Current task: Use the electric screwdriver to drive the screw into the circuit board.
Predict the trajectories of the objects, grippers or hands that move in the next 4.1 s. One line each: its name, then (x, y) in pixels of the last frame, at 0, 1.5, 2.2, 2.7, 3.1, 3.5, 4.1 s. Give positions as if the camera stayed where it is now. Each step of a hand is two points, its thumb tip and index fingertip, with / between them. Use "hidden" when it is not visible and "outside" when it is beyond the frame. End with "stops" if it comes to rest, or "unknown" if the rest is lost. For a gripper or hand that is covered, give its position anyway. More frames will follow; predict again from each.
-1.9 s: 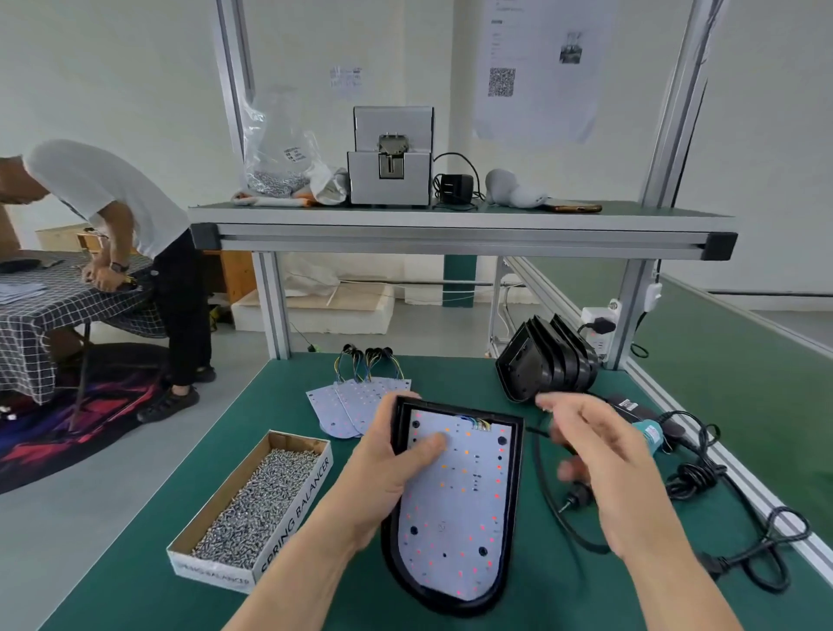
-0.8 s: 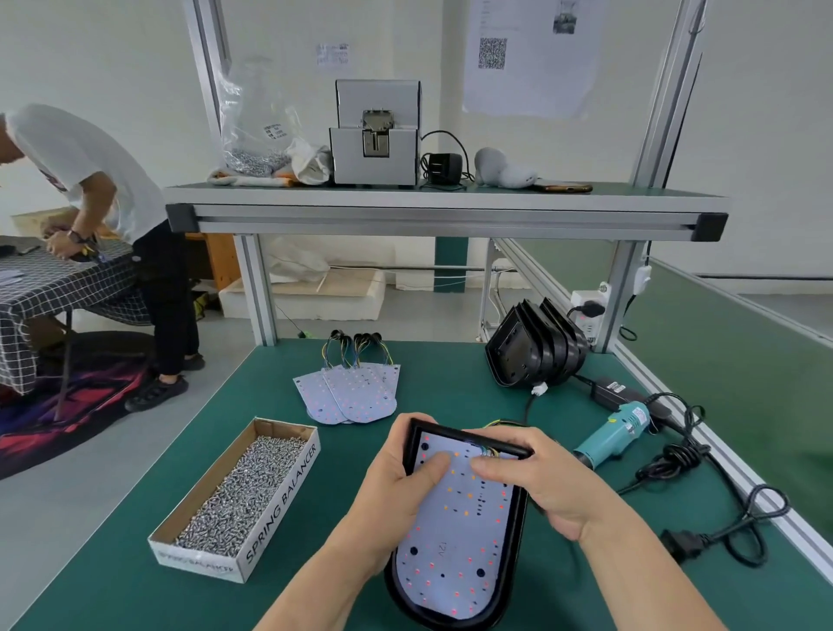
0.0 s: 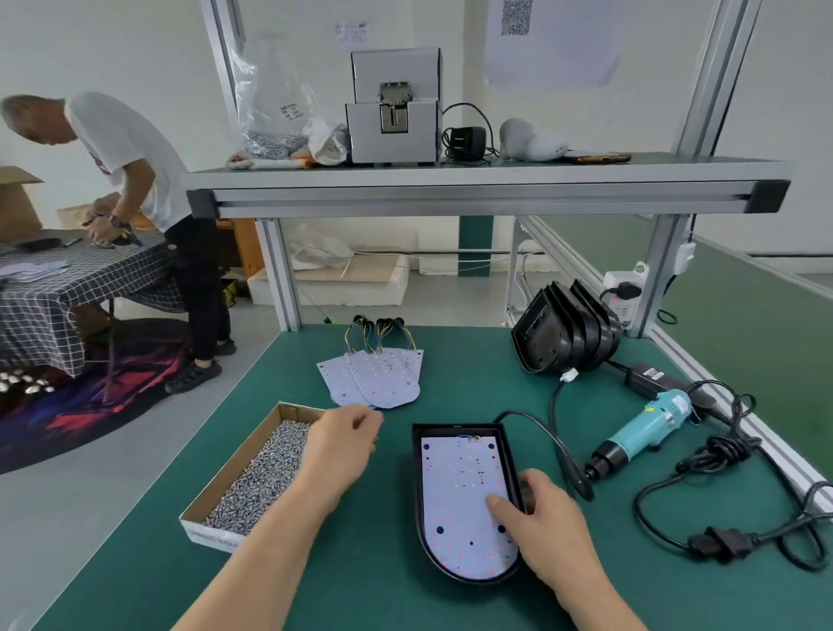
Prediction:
teal electric screwdriver: (642, 433) (642, 433) (642, 433) (642, 433) (642, 433) (646, 432) (751, 474)
few small silver screws: hidden (266, 448) (482, 464) (470, 489) (471, 498) (473, 502) hidden
left hand: (374, 412)/(379, 429) (276, 426)/(290, 422) (497, 466)/(501, 463) (488, 464)/(505, 467) (499, 467)/(509, 467) (503, 483)/(509, 467) (499, 484)/(505, 473)
right hand: (488, 497)/(509, 503) (490, 496)/(504, 498) (492, 494)/(521, 509) (493, 493)/(512, 505) (658, 466)/(653, 485) (610, 424)/(676, 415) (716, 405)/(671, 391)

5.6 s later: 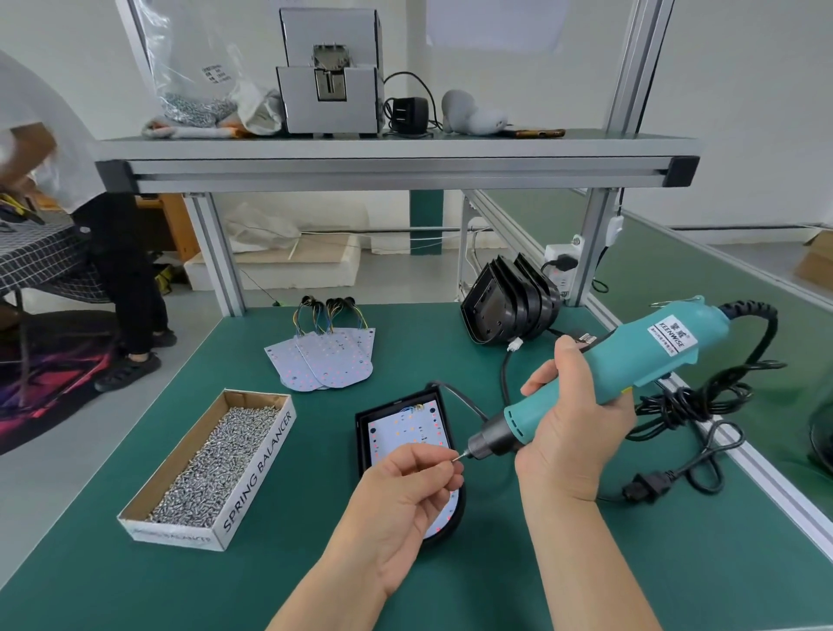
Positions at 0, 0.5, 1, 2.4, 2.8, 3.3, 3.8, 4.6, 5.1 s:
black casing with white circuit board and cable: (410, 462) (410, 462) (427, 471) (426, 474) (427, 474) (427, 473) (421, 469) (408, 463) (408, 463)
teal electric screwdriver: (605, 373) (598, 350) (531, 311) (497, 322) (484, 320) (475, 322) (568, 366) (566, 385) (570, 393)
few small silver screws: (453, 459) (451, 435) hidden hidden hidden hidden hidden hidden (423, 469)
left hand: (451, 474)/(459, 462) (408, 429)/(415, 422) (452, 436)/(437, 419) (449, 435)/(443, 410) (450, 434)/(446, 409) (448, 433)/(443, 417) (438, 429)/(437, 404) (402, 452)/(407, 467) (414, 474)/(427, 473)
right hand: (560, 339)/(567, 354) (556, 320)/(562, 334) (495, 298)/(500, 312) (464, 316)/(475, 335) (452, 317)/(465, 336) (444, 320)/(457, 341) (532, 336)/(538, 353) (542, 357)/(545, 370) (541, 364)/(546, 371)

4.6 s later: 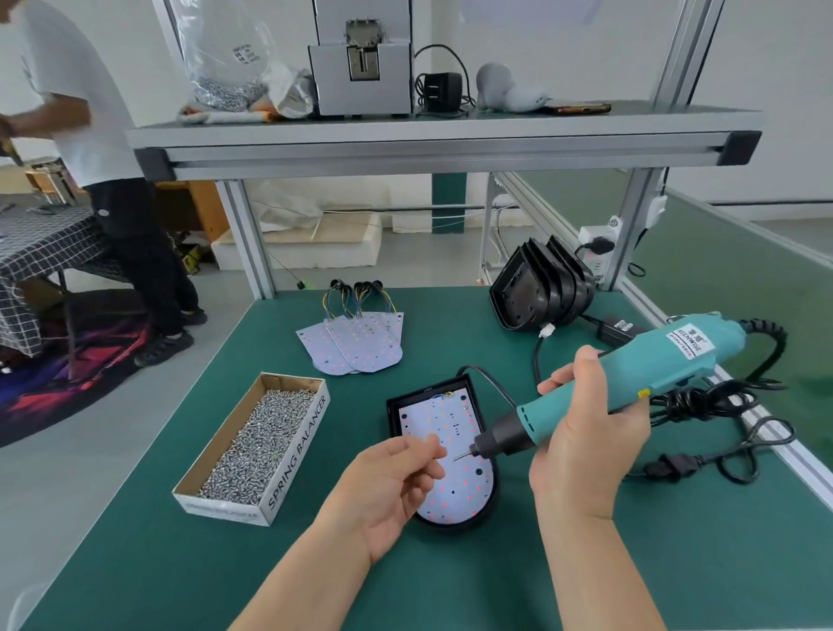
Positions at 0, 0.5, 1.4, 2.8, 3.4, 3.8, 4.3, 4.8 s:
teal electric screwdriver: (612, 381) (614, 389) (609, 388) (605, 389) (536, 380) (531, 376) (507, 369) (572, 350)
left hand: (439, 440)/(442, 454) (451, 462)/(462, 461) (450, 479)/(458, 470) (425, 436)/(427, 429) (463, 454)/(436, 435) (461, 452)/(439, 437) (431, 441)/(423, 446) (454, 460)/(448, 434)
right hand: (586, 351)/(588, 363) (584, 358)/(589, 365) (577, 359)/(583, 364) (571, 362)/(577, 370) (495, 370)/(506, 374) (492, 370)/(500, 376) (470, 369)/(490, 391) (518, 342)/(525, 345)

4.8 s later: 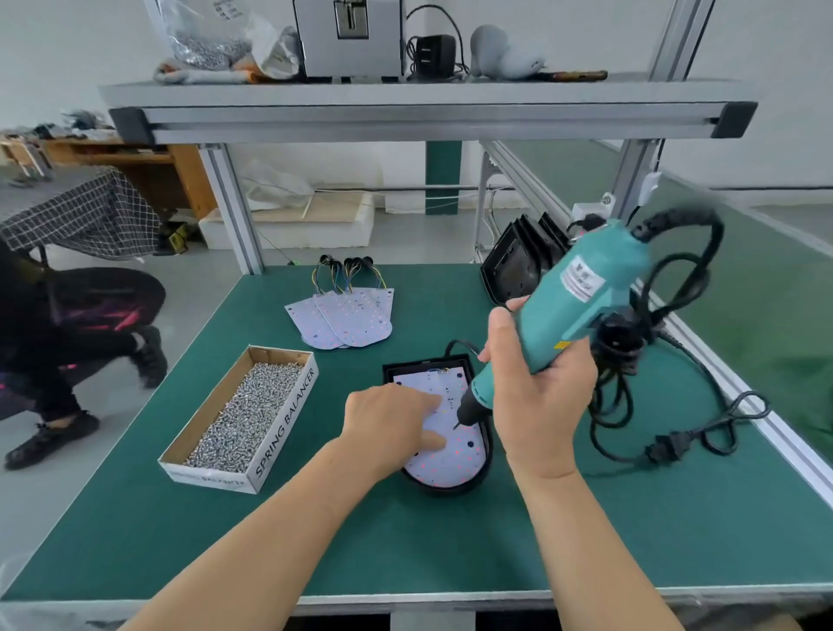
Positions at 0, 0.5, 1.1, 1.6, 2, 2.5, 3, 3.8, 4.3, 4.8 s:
black casing with white circuit board and cable: (437, 424) (432, 423) (432, 423) (432, 423) (432, 423) (432, 423) (432, 423) (455, 426) stops
teal electric screwdriver: (557, 316) (588, 376) (616, 374) (630, 377) (625, 377) (626, 378) (647, 370) (569, 282) (472, 280) (463, 283)
few small silver screws: hidden hidden hidden (446, 438) (451, 440) (458, 438) (459, 426) hidden hidden hidden
left hand: (441, 431)/(436, 407) (400, 441)/(424, 403) (431, 413)/(429, 428) (440, 448)/(449, 437) (446, 453)/(453, 439) (454, 449)/(453, 436) (455, 440)/(441, 404) (441, 409)/(430, 410) stops
right hand: (504, 308)/(511, 313) (556, 343)/(562, 357) (592, 339)/(583, 351) (604, 339)/(602, 356) (598, 340)/(596, 358) (601, 344)/(597, 360) (624, 334)/(619, 352) (528, 262)/(533, 272) (439, 273)/(449, 283) (431, 278)/(444, 290)

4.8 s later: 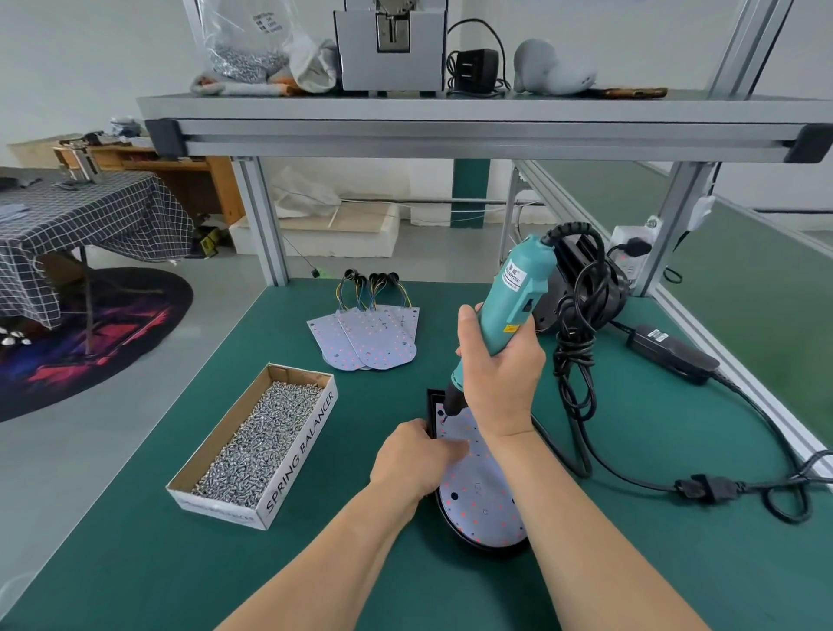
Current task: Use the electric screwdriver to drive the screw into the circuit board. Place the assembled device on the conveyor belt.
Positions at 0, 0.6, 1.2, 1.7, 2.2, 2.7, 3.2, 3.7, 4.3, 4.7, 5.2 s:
black casing with white circuit board and cable: (479, 472) (479, 473) (484, 470) (480, 469) (473, 468) (472, 468) (467, 454) (476, 468) (465, 468) hidden hidden
teal electric screwdriver: (502, 315) (486, 311) (574, 280) (708, 390) (675, 412) (675, 422) stops
left hand: (465, 445)/(452, 446) (465, 446)/(452, 447) (468, 447)/(453, 445) (461, 446)/(455, 444) (450, 437)/(452, 438) (449, 436)/(449, 440) (434, 424)/(435, 439) (447, 431)/(427, 453) (449, 412)/(461, 425) unknown
right hand: (467, 306)/(479, 319) (452, 309)/(468, 325) (529, 261)/(538, 272) (691, 359)/(696, 371) (644, 398)/(704, 397) (548, 375)/(533, 381) (541, 422)/(527, 401) (487, 450)/(486, 459) (492, 474)/(486, 454) unknown

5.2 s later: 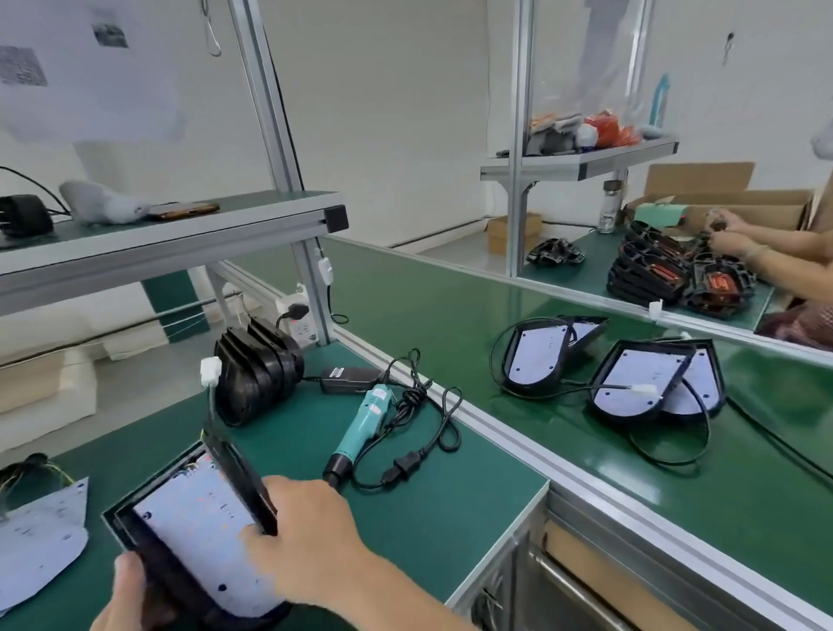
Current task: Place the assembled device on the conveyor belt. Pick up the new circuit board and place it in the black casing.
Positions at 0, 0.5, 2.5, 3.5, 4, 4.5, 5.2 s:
empty black casing: (238, 381) (238, 381) (238, 381) (238, 381) (233, 379) (227, 384) (202, 516)

